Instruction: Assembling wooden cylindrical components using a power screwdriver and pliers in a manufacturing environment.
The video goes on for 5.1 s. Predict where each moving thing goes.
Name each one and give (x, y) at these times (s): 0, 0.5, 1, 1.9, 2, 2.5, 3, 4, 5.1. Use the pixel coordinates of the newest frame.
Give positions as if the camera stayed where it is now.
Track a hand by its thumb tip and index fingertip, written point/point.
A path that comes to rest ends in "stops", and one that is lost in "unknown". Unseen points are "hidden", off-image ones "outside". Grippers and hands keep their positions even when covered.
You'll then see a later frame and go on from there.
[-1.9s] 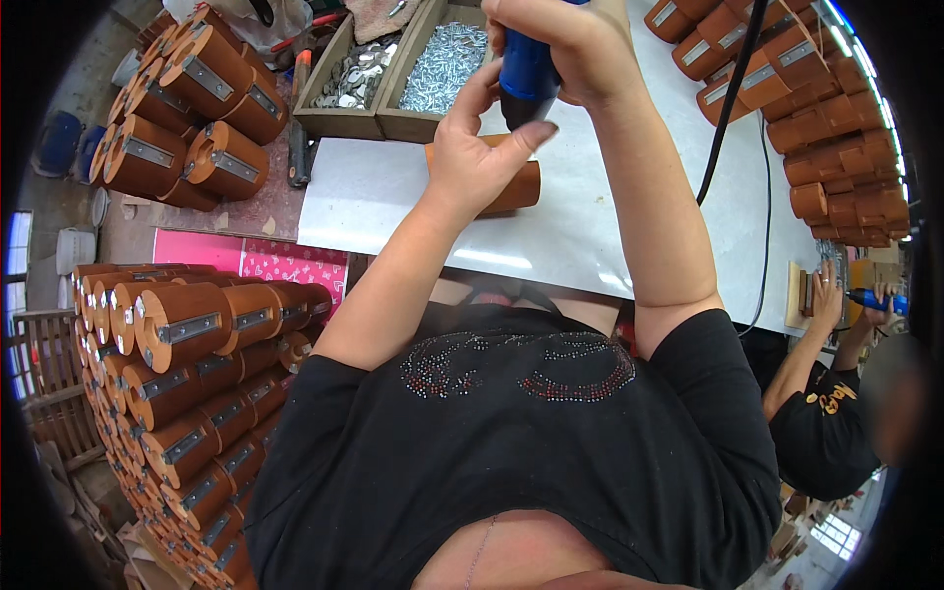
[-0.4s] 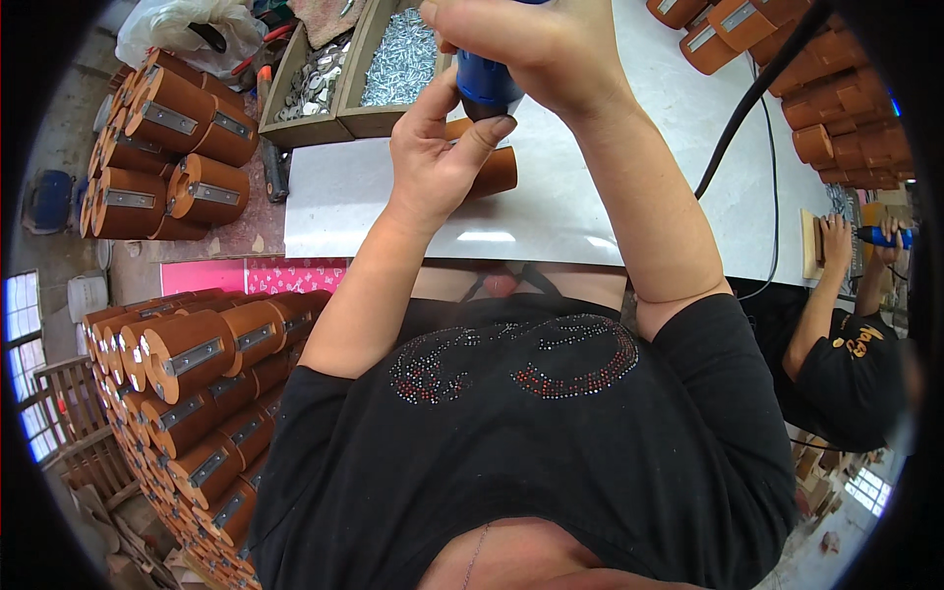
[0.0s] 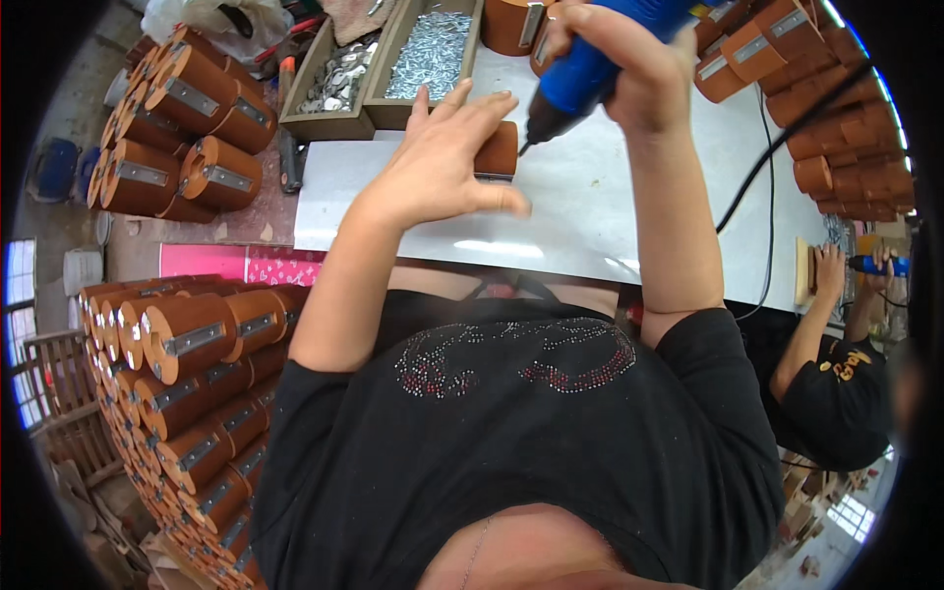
wooden cylinder with metal strips: (479, 150) (471, 144) (501, 174) (485, 156) (471, 158) (409, 183) (395, 193) (377, 189) (323, 196)
blue power screwdriver: (602, 52) (728, 120) (612, 131) (603, 137) stops
left hand: (505, 187)/(510, 103) (451, 183)/(485, 96) (538, 221)/(464, 98) (523, 186)/(438, 97) (515, 186)/(425, 100) (455, 203)/(369, 145) (402, 196)/(380, 161) (361, 189)/(374, 177) (259, 215)/(344, 157)
right hand: (577, 11)/outside (716, 82)/(711, 60) (589, 136)/(604, 124) (538, 163)/(544, 146) (515, 169)/(522, 159) (436, 175)/(434, 165) (344, 79)/(347, 72) (312, 18)/(327, 12) (525, 152)/(509, 154)

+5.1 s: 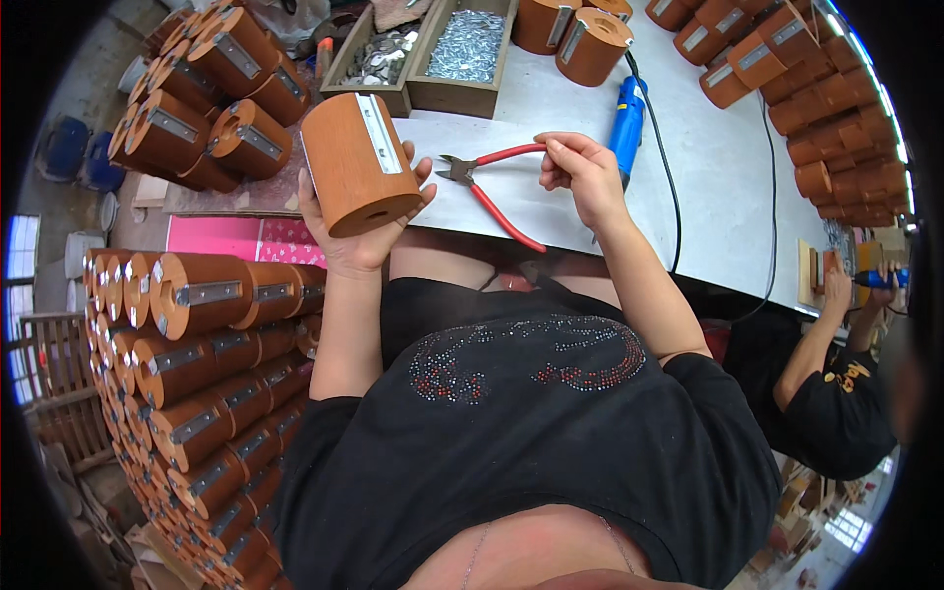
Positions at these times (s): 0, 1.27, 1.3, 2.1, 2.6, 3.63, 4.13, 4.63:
wooden cylinder with metal strips: (360, 162) (400, 159) (400, 158) (404, 162) (407, 161) (415, 176) (453, 159) (461, 135)
red-handled cutting pliers: (493, 180) (476, 149) (476, 148) (478, 157) (482, 158) (534, 118) (658, 54) (643, 60)
left hand: (295, 173)/(383, 128) (415, 152)/(374, 128) (416, 151)/(375, 128) (430, 152)/(365, 129) (438, 155)/(359, 130) (409, 182)/(403, 109) (418, 183)/(417, 79) (312, 224)/(394, 100)
right hand: (551, 140)/(535, 143) (511, 201)/(493, 124) (513, 199)/(494, 123) (520, 205)/(500, 132) (518, 207)/(501, 135) (589, 121)/(583, 92) (614, 122)/(610, 102) (701, 90)/(691, 61)

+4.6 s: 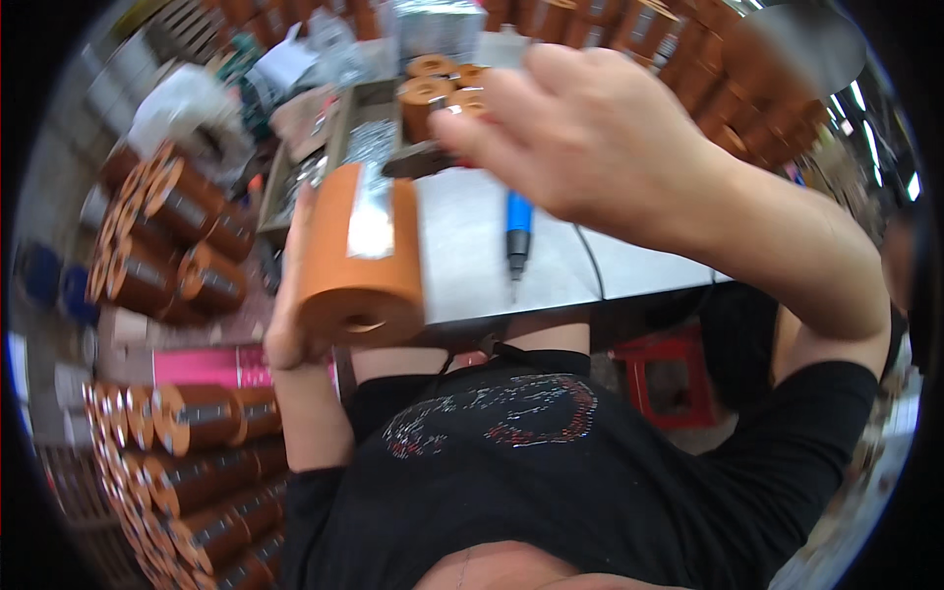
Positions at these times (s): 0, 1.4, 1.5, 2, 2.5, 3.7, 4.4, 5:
wooden cylinder with metal strips: (361, 252) (437, 214) (444, 214) (460, 218) (438, 242) (487, 219) (466, 211) (464, 215)
red-handled cutting pliers: (447, 152) (540, 217) (551, 219) (573, 208) (545, 209) (631, 196) (552, 202) (546, 204)
left hand: (267, 348)/(307, 235) (449, 208)/(404, 179) (442, 207)/(417, 184) (459, 228)/(428, 173) (378, 244)/(459, 192) (498, 239)/(468, 196) (495, 228)/(442, 196) (498, 233)/(433, 196)
right hand: (503, 149)/(484, 131) (545, 259)/(542, 206) (558, 260)/(553, 205) (580, 256)/(563, 201) (560, 269)/(541, 203) (624, 264)/(638, 203) (606, 234)/(574, 174) (600, 230)/(568, 179)

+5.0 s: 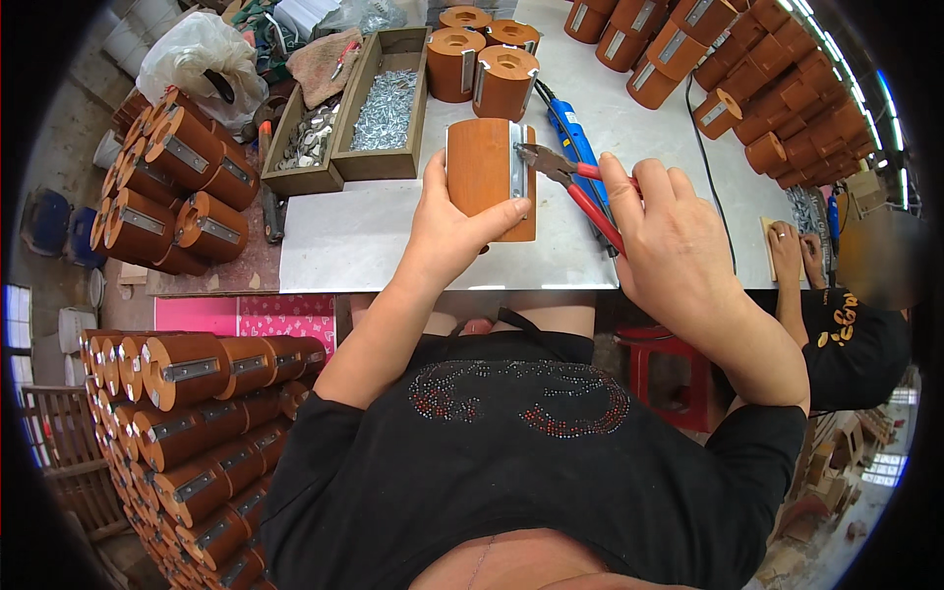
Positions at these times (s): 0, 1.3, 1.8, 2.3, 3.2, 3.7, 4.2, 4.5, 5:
wooden cylinder with metal strips: (491, 178) (472, 179) (444, 156) (449, 167) (453, 172) (448, 164) stops
red-handled cutting pliers: (584, 181) (586, 146) (588, 120) (593, 138) (584, 160) (603, 182) (595, 171) stops
left hand: (525, 205)/(460, 153) (446, 172)/(478, 141) (382, 189)/(438, 100) (338, 146)/(455, 122) (385, 139)/(487, 133) (373, 139)/(477, 131) (360, 139)/(471, 126) (349, 146)/(460, 122) (342, 154)/(441, 128)
right hand: (639, 223)/(613, 159) (640, 151)/(628, 119) (662, 123)/(619, 73) (674, 147)/(623, 83) (664, 166)/(611, 105) (720, 196)/(644, 116) (727, 206)/(638, 110) (726, 223)/(641, 119) (723, 224)/(652, 139)

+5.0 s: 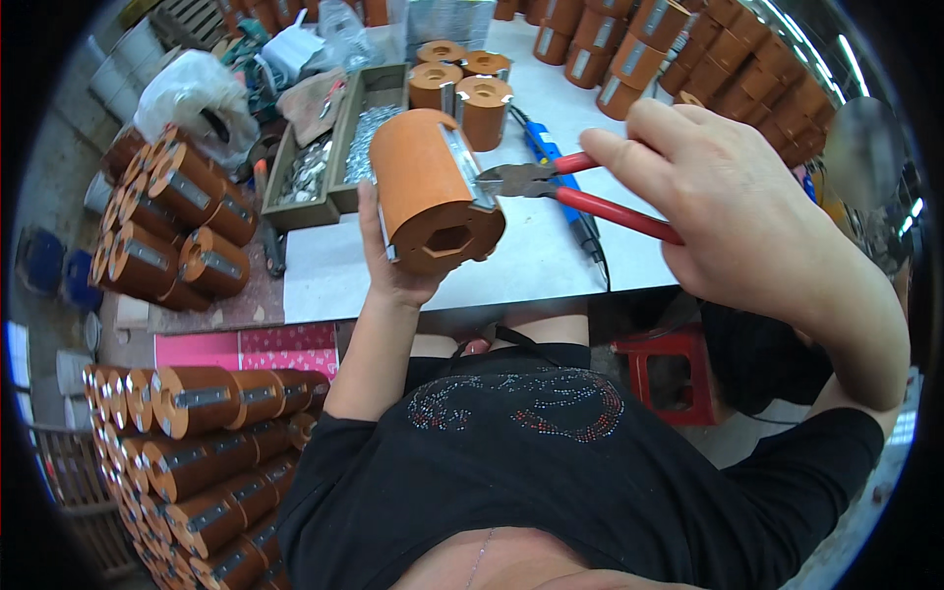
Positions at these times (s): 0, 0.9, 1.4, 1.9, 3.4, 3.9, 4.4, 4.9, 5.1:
wooden cylinder with metal strips: (435, 190) (412, 226) (468, 209) (470, 212) (419, 202) (440, 210) (435, 208) (477, 217) (440, 231)
red-handled cutting pliers: (566, 180) (553, 183) (577, 154) (585, 157) (593, 169) (559, 191) (575, 176) (584, 156) (586, 152)
left hand: (340, 189)/(426, 160) (338, 215)/(421, 187) (458, 273)/(462, 186) (421, 273)/(430, 158) (377, 309)/(428, 185) (361, 188)/(470, 167) (411, 296)/(405, 139) (435, 292)/(462, 190) (393, 240)/(469, 203)
right hand: (682, 207)/(607, 144) (611, 193)/(629, 165) (666, 167)/(618, 105) (665, 164)/(614, 108) (675, 181)/(619, 119) (638, 187)/(589, 136) (665, 174)/(599, 119) (670, 166)/(613, 107) (673, 161)/(616, 100)

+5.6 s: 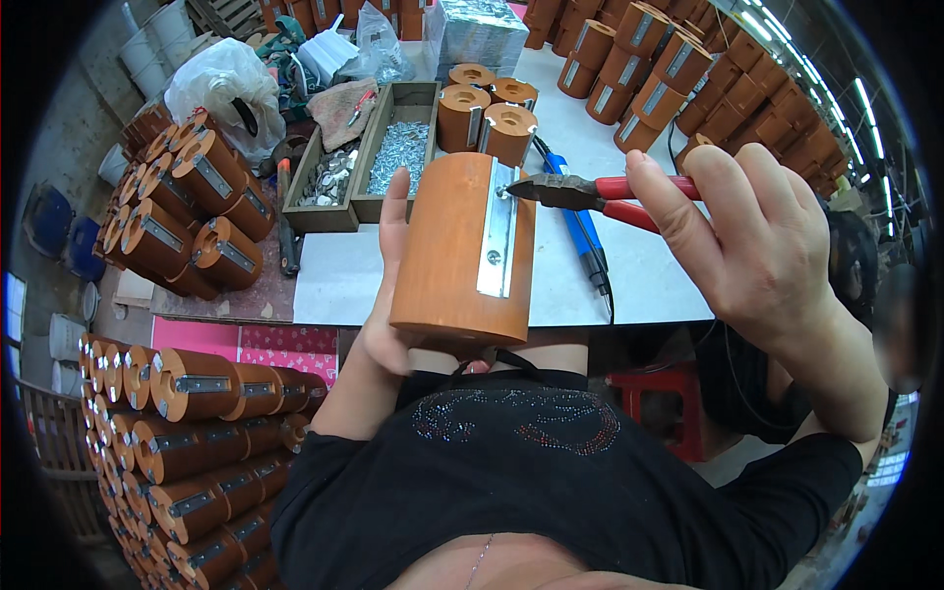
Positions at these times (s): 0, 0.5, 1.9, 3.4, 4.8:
wooden cylinder with metal strips: (466, 249) (446, 243) (481, 266) (438, 209) (436, 270)
left hand: (398, 320)/(420, 170) (314, 222)/(422, 179) (371, 256)/(460, 196) (290, 268)/(405, 184) (383, 223)/(498, 225)
right hand: (683, 210)/(639, 154) (685, 214)/(638, 164) (694, 217)/(638, 155) (708, 202)/(659, 148) (706, 215)/(655, 160)

